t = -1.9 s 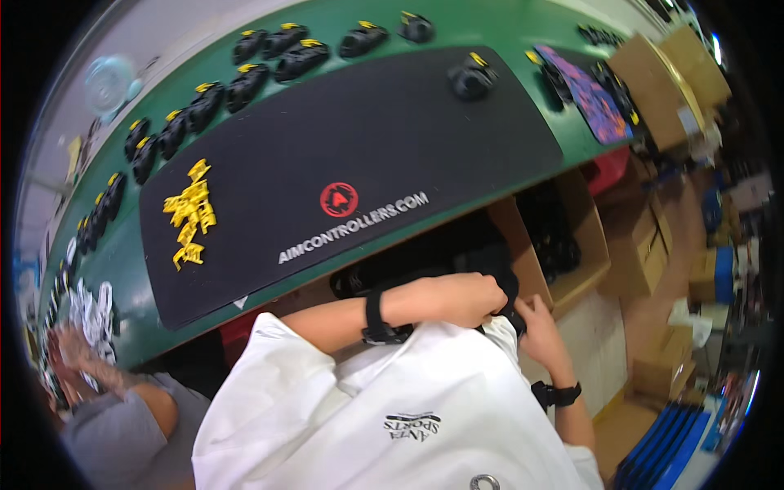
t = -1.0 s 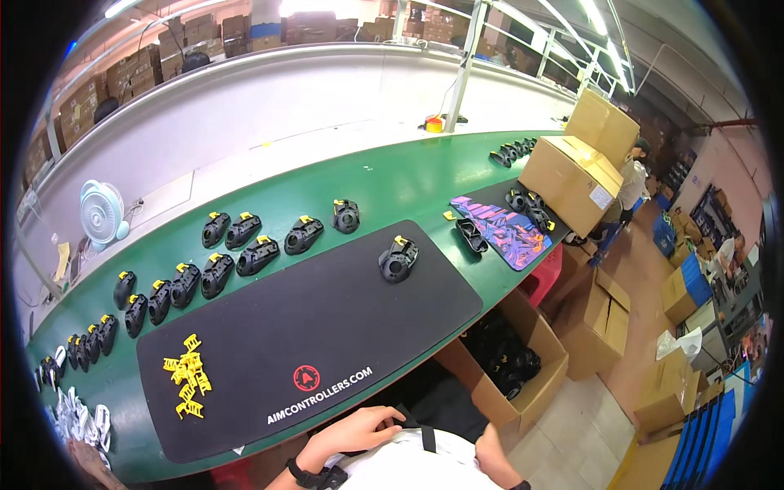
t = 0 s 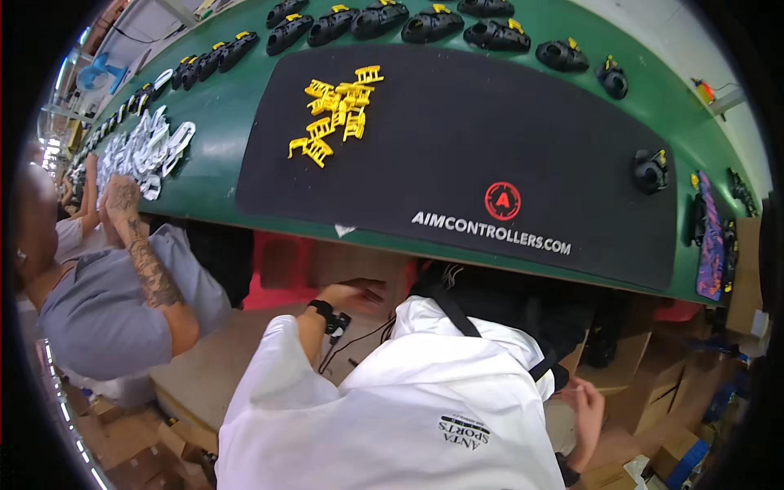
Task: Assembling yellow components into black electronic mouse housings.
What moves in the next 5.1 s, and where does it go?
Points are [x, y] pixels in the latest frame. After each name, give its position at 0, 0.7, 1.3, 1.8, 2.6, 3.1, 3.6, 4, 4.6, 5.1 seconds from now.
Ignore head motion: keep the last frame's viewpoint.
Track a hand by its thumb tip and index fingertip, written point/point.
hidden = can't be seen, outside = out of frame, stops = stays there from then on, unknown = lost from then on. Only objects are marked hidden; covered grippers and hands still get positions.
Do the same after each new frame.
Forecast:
cardboard box of yellow parts: hidden hidden [450, 205] [471, 188] [446, 261] [442, 283] stops
large bunch of yellow clips: hidden hidden hidden hidden [446, 272] [446, 272] [451, 296] [466, 291] [451, 306] [460, 316]
left hand: [380, 286]/[386, 295] [346, 300]/[351, 303] [264, 345]/[273, 333] [329, 324]/[328, 313] [409, 288]/[406, 286] [466, 239]/[459, 222] [465, 287]/[463, 273] [457, 272]/[457, 250] [455, 299]/[452, 282] [459, 321]/[454, 299]
right hand: [583, 385]/[575, 379] [557, 309]/[557, 292] [489, 256]/[484, 226] [460, 183]/[460, 156] [461, 345]/[450, 323] [471, 250]/[476, 245] [468, 309]/[478, 284] [507, 272]/[513, 252] [476, 304]/[481, 290] [474, 324]/[487, 306]

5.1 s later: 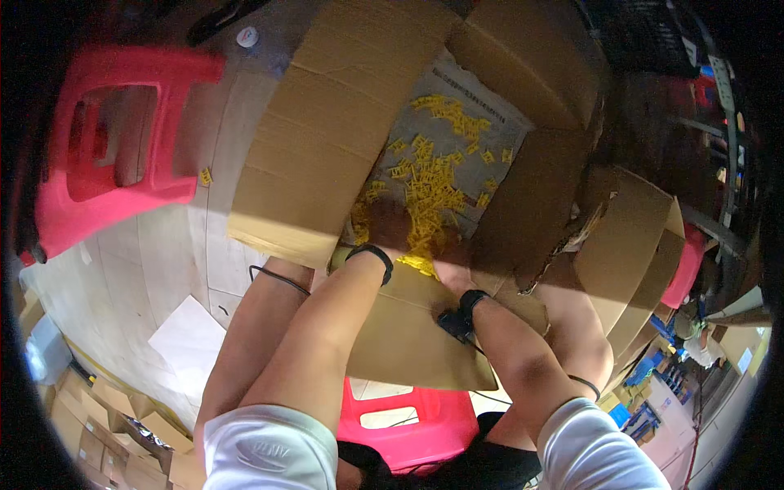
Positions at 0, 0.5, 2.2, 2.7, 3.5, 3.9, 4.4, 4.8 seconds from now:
large bunch of yellow clips: [420, 239] [412, 249] [460, 241] hidden hidden hidden hidden hidden
left hand: [402, 238]/[396, 202] [416, 254]/[398, 220] [444, 204]/[427, 188] [678, 442]/[630, 353] unknown
right hand: [428, 245]/[447, 220] [422, 246]/[430, 232] [477, 205]/[467, 193] [706, 373]/[666, 328] unknown

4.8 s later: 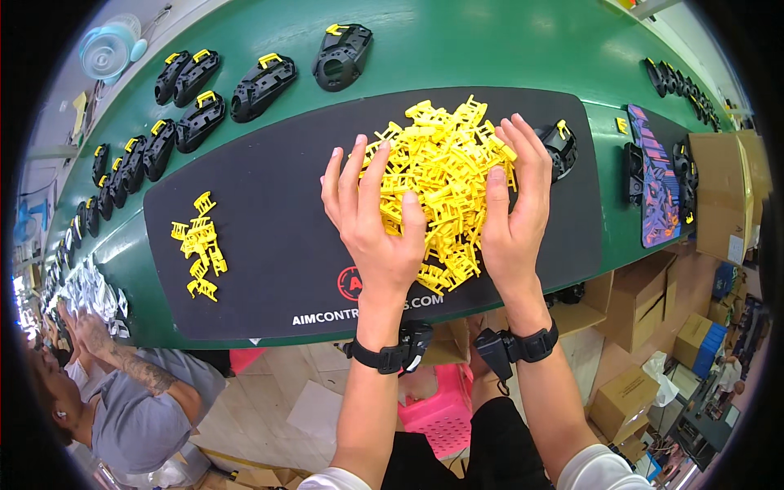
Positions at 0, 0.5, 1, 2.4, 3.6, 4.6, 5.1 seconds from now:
left hand: [402, 190]/[387, 146] [332, 314]/[313, 267] [389, 321]/[384, 315] [356, 356]/[356, 351] [338, 405]/[338, 398] outside [373, 488]/[375, 481]
right hand: [499, 167]/[510, 125] [566, 239]/[578, 185] [408, 314]/[411, 292] [419, 317]/[419, 305] [467, 197]/[454, 151] [691, 377]/[700, 355] [671, 381]/[674, 365]

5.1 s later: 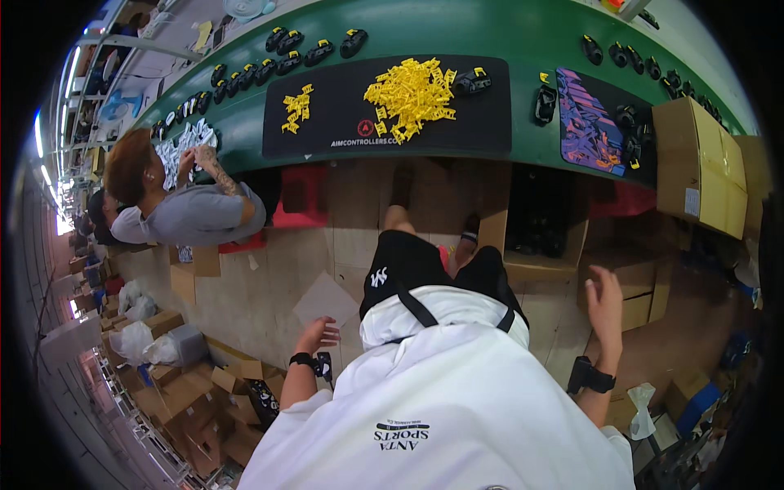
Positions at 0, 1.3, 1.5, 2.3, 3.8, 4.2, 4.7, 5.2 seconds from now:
pink plastic stool: [443, 256] [389, 255] [398, 239] [418, 223] [394, 205] stops
yellow plastic clip: hidden hidden hidden [440, 251] [462, 198] [381, 184] [408, 181] [443, 187]
small yellow plastic piece: hidden hidden hidden hidden [457, 212] [384, 205] [320, 165] [271, 136]
left hand: [328, 317]/[334, 320] [394, 257]/[384, 266] [394, 230]/[385, 236] [368, 202]/[362, 201] [335, 207]/[339, 205] [343, 206]/[348, 181] [268, 130]/[257, 127] [303, 125]/[287, 110]
right hand: [592, 282]/[595, 267] [443, 276]/[445, 276] [446, 257]/[449, 259] [441, 247]/[445, 254] [462, 197]/[464, 193] [367, 191]/[368, 182] [403, 183]/[402, 162] [435, 190]/[437, 168]

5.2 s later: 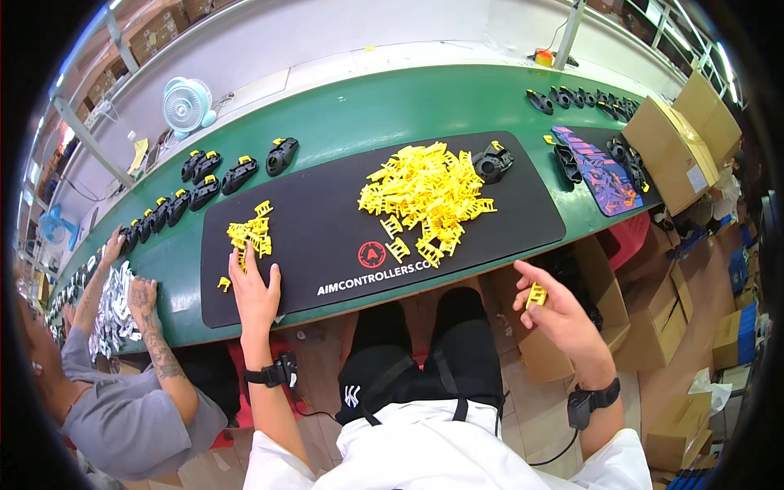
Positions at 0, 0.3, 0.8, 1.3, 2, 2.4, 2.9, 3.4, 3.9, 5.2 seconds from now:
black mouse housing: [492, 163] [492, 163] [510, 159] [538, 164] [357, 60] [359, 60] [370, 27] [377, 21] [385, 15] [325, 114]
yellow plastic clip: [537, 295] hidden hidden hidden [428, 45] [414, 45] [403, 58] [395, 62] [382, 74] hidden
left hand: [273, 268]/[247, 243] [378, 259]/[348, 198] [478, 236]/[470, 190] [448, 217]/[432, 186] [346, 47]/[384, 56] [337, 64]/[366, 62] [364, 55]/[374, 50] [386, 64]/[376, 49] [340, 56]/[376, 54] [337, 134]/[310, 115]
right hand: [526, 305]/[517, 273] [542, 194]/[533, 196] [502, 160]/[522, 147] [549, 157]/[546, 140] [431, 44]/[415, 23] [415, 41]/[414, 36] [409, 60]/[409, 51] [405, 59]/[405, 51] [384, 75]/[394, 71] [480, 172]/[481, 161]

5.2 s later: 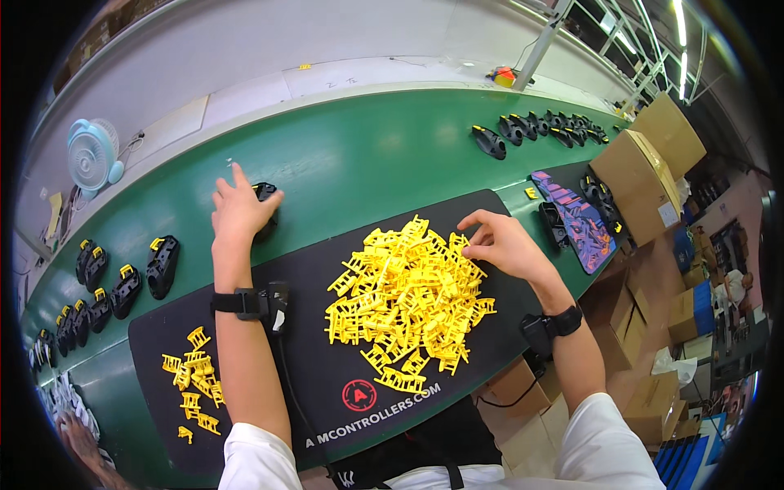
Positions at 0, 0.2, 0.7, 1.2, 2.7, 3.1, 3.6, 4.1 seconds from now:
black mouse housing: [262, 211] [248, 196] stops
yellow plastic clip: [466, 246] [475, 236] [480, 153] [398, 155] [364, 122] [364, 125] [358, 130] [352, 144]
black mouse housing: [489, 142] [489, 142] [484, 142] [366, 146] [363, 133] [364, 135] [355, 136] [345, 144]
left hand: [275, 199]/[237, 170] [266, 170]/[230, 148] [290, 164]/[276, 149] [356, 144]/[350, 133] [363, 131]/[336, 96] [360, 134]/[336, 97] [337, 121]/[335, 98] [308, 104]/[349, 98]
right hand: [467, 252]/[466, 235] [476, 238]/[477, 235] [479, 149]/[486, 148] [408, 137]/[395, 149] [378, 116]/[378, 104] [379, 120]/[379, 110] [369, 125]/[368, 103] [363, 137]/[356, 126]

